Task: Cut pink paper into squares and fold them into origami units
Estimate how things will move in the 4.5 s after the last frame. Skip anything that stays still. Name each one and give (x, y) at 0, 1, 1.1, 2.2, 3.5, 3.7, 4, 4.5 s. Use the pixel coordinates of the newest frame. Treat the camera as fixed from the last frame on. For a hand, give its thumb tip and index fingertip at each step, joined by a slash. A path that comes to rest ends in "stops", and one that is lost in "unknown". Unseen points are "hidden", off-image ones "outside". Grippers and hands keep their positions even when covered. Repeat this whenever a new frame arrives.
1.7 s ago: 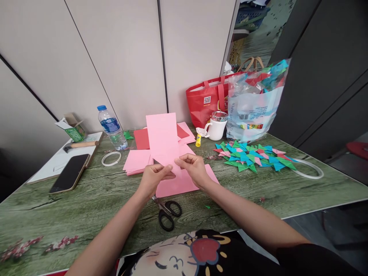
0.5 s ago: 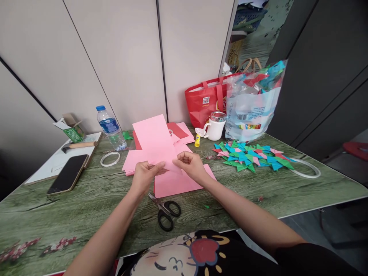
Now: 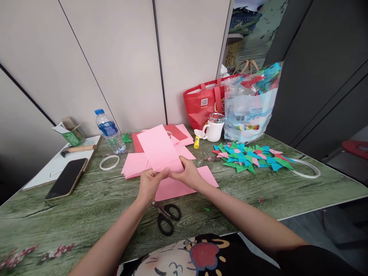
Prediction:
pink paper strip folded into an origami unit: (160, 150) (148, 151) (146, 152) (161, 158) (172, 167) (172, 163) (169, 165) (147, 158)
left hand: (169, 170)/(170, 173) (150, 158)/(147, 162) (147, 157)/(145, 162) (169, 171)/(168, 170) (163, 168)/(166, 158) (153, 157)/(161, 151) (177, 182)/(177, 167) (144, 155)/(140, 151)
right hand: (169, 174)/(172, 166) (176, 165)/(177, 161) (177, 162)/(179, 157) (172, 169)/(179, 160) (183, 153)/(190, 144) (187, 152)/(195, 145) (185, 154)/(189, 151) (179, 167)/(171, 157)

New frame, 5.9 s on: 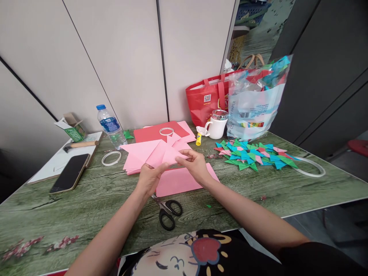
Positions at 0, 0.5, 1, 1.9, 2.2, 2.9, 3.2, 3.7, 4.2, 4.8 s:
pink paper strip folded into an origami unit: (152, 153) (152, 153) (152, 154) (150, 156) (146, 154) (144, 153) (144, 152) (145, 153) (147, 153) (139, 150)
left hand: (170, 164)/(167, 153) (167, 162)/(165, 158) (165, 161)/(162, 158) (164, 161)/(159, 157) (161, 159)/(155, 153) (158, 157)/(155, 154) (158, 157)/(155, 153) (160, 158)/(157, 154) (161, 158)/(158, 155) (156, 155)/(152, 152)
right hand: (176, 158)/(177, 154) (175, 160)/(175, 155) (175, 161)/(174, 158) (171, 166)/(171, 163) (171, 166)/(171, 163) (171, 164)/(172, 164) (172, 164)/(172, 164) (170, 166)/(172, 166) (170, 166)/(171, 167) (173, 163)/(172, 163)

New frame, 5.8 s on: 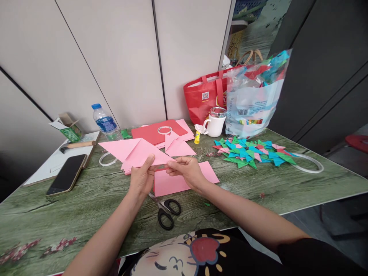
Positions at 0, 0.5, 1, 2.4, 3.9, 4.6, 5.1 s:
pink paper strip folded into an origami unit: (137, 151) (138, 151) (141, 152) (139, 152) (154, 155) stops
left hand: (154, 156)/(151, 152) (155, 156)/(151, 152) (158, 157)/(155, 154) (156, 156)/(149, 153) (165, 163)/(164, 159) (165, 163)/(164, 160) (168, 165)/(169, 161)

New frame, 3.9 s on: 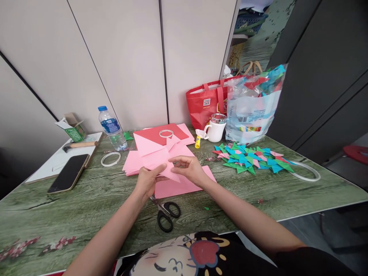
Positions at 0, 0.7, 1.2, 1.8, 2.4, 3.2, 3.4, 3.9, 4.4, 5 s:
pink paper strip folded into an origami unit: (156, 157) (156, 157) (158, 156) (157, 150) (159, 152) (157, 150) (158, 149) (158, 148) (163, 143) (172, 141)
left hand: (167, 165)/(166, 161) (167, 165)/(166, 162) (170, 167)/(170, 163) (175, 173)/(174, 174) (173, 172)/(172, 173) (162, 166)/(160, 167) (162, 166)/(161, 167) (157, 162)/(155, 165) (154, 157)/(154, 154) (170, 171)/(167, 168)
right hand: (171, 171)/(169, 161) (171, 171)/(168, 161) (172, 169)/(170, 160) (173, 171)/(171, 156) (177, 173)/(170, 156) (179, 172)/(171, 154) (178, 172)/(171, 154) (181, 170)/(173, 153) (186, 164)/(177, 148) (188, 153)/(182, 148)

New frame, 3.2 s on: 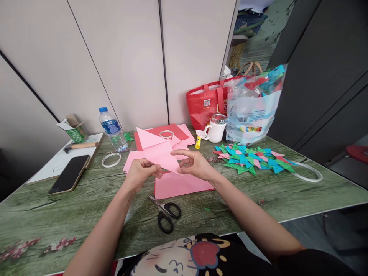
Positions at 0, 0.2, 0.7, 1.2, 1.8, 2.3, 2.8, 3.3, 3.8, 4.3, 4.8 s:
pink paper strip folded into an origami unit: (158, 150) (158, 150) (158, 149) (163, 144) (172, 141) (185, 135) (185, 146) stops
pink rectangular paper strip: (184, 183) (184, 183) (184, 183) (184, 183) (184, 183) (184, 183) (184, 183) (186, 179) (177, 158) (174, 157) (177, 162)
left hand: (162, 166)/(161, 168) (162, 166)/(161, 168) (157, 162)/(155, 165) (154, 158)/(154, 155) (170, 172)/(168, 169) (177, 197)/(177, 174) (177, 195)/(178, 172) (175, 179)/(171, 159) (166, 164)/(169, 161) (165, 167)/(167, 152) (166, 165)/(167, 159)
right hand: (179, 172)/(171, 155) (179, 172)/(171, 155) (181, 171)/(173, 154) (187, 165)/(178, 149) (189, 154)/(182, 149) (197, 149)/(192, 141) (182, 171)/(178, 160) (181, 170)/(180, 170) (173, 173)/(172, 165) (171, 171)/(169, 171) (171, 168)/(175, 153)

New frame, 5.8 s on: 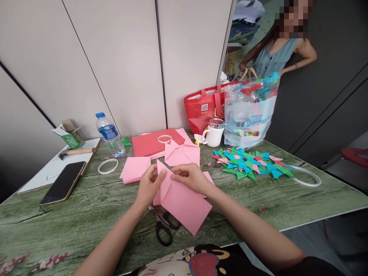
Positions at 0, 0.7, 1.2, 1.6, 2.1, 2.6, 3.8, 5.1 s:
pink rectangular paper strip: (182, 200) (184, 197) (183, 195) (183, 196) (183, 197) (185, 194) stops
left hand: (167, 172)/(165, 171) (167, 174)/(166, 169) (167, 175)/(164, 172) (166, 175)/(164, 172) (168, 176)/(166, 174) (162, 171)/(164, 167) (160, 169)/(160, 167) (170, 176)/(167, 183)

